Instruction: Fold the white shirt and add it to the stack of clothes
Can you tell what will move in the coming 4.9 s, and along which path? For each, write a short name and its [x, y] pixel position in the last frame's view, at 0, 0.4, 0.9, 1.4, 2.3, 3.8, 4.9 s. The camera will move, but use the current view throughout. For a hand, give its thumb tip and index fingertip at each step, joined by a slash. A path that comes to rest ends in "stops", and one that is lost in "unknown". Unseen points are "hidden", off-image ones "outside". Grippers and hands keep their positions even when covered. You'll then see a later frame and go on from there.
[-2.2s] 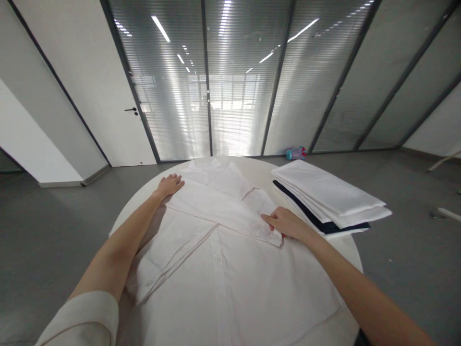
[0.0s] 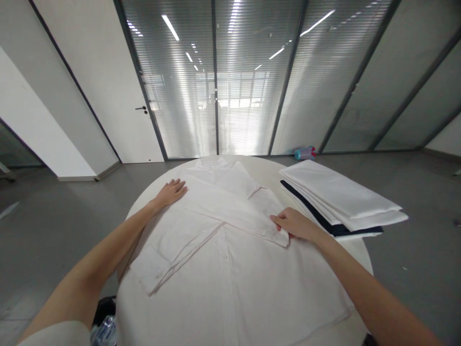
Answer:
left hand: [187, 189]/[186, 182] [186, 190]/[185, 183] [185, 185]/[186, 181] [243, 216]/[246, 206] [237, 189]/[235, 188] [206, 171]/[207, 170] [199, 171]/[201, 167]
right hand: [270, 216]/[279, 231] [272, 219]/[280, 232] [278, 235]/[280, 232] [240, 195]/[234, 190] [250, 209]/[249, 205] [229, 168]/[225, 167] [233, 168]/[229, 166]

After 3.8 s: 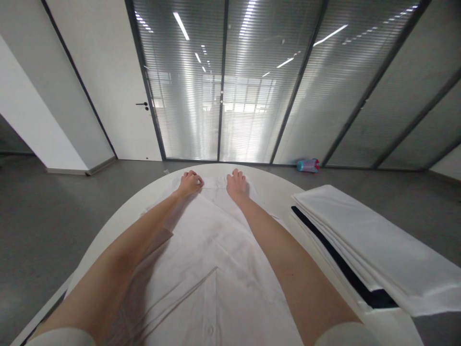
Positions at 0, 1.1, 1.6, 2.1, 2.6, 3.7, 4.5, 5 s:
white button-up shirt: [215, 261] [214, 263] [214, 263] [216, 262] [216, 261] [216, 263] [218, 266] [226, 262]
left hand: [203, 184]/[204, 183] [195, 182]/[197, 177] [211, 186]/[211, 179] [212, 185]/[213, 180] [215, 190]/[217, 185] [223, 186]/[223, 182] [239, 248]/[244, 239] outside
right hand: [230, 183]/[225, 181] [234, 183]/[229, 180] [210, 186]/[217, 179] [222, 183]/[224, 181] [216, 186]/[220, 182] [229, 187]/[230, 184] [256, 196]/[257, 191] [258, 201]/[257, 196]

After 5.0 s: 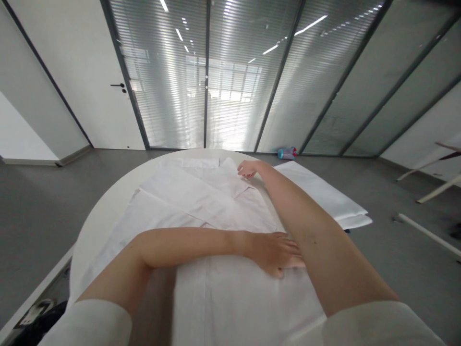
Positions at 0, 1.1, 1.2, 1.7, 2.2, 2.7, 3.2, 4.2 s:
white button-up shirt: [212, 223] [195, 229] [191, 232] [190, 232] [183, 238] [196, 229] stops
left hand: [284, 269]/[290, 269] [232, 293]/[229, 289] [225, 304]/[222, 302] [197, 324]/[211, 317] unknown
right hand: [239, 177]/[238, 173] [231, 171]/[234, 170] [228, 168]/[233, 166] [229, 161]/[233, 159] [207, 170]/[207, 170] [222, 164]/[227, 165] [225, 161]/[226, 158] [215, 164]/[219, 162]

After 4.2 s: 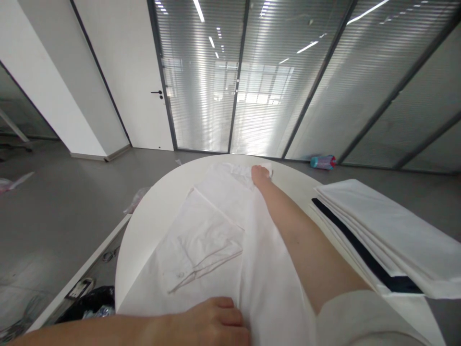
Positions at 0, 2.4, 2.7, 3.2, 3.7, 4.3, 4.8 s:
white button-up shirt: [229, 244] [225, 243] [226, 242] [228, 243] [227, 226] [220, 238] [223, 252]
left hand: outside outside outside/[265, 339] outside [263, 295]/[267, 289] [194, 187]/[189, 186] [192, 190]/[185, 187]
right hand: [249, 172]/[253, 170] [248, 163]/[252, 163] [250, 165]/[253, 163] unknown

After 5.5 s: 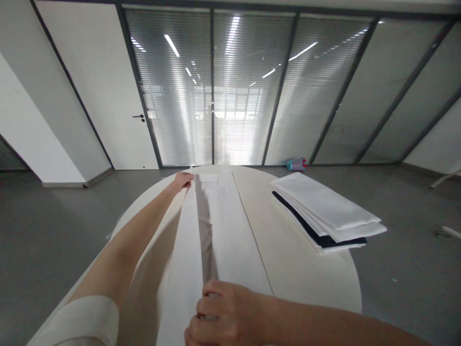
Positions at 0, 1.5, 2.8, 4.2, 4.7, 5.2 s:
white button-up shirt: [215, 244] [221, 240] [222, 242] [222, 242] stops
right hand: [187, 340]/[204, 342] [233, 319]/[235, 315] [231, 335]/[243, 327] [228, 336]/[242, 327] [228, 333]/[240, 325] [231, 332]/[245, 329]

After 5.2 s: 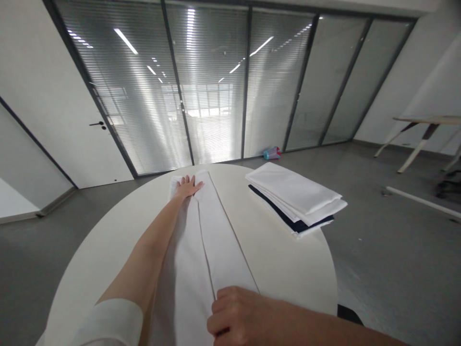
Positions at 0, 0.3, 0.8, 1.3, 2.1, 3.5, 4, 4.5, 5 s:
white button-up shirt: [202, 246] [201, 247] [201, 260] [199, 254] [200, 271] [199, 274] [194, 239] [196, 237] [197, 234]
left hand: [202, 183]/[194, 177] [199, 180]/[199, 177] [223, 239]/[227, 218] outside/[272, 330] [136, 345]/[171, 329] outside/[185, 320] [156, 275]/[156, 250] [164, 266]/[163, 243] [171, 256]/[172, 232]
right hand: outside outside outside [265, 278]/[252, 278] [262, 300]/[246, 299] [252, 286]/[238, 287] [239, 251]/[237, 235] [243, 252]/[240, 247] [232, 228]/[229, 218]

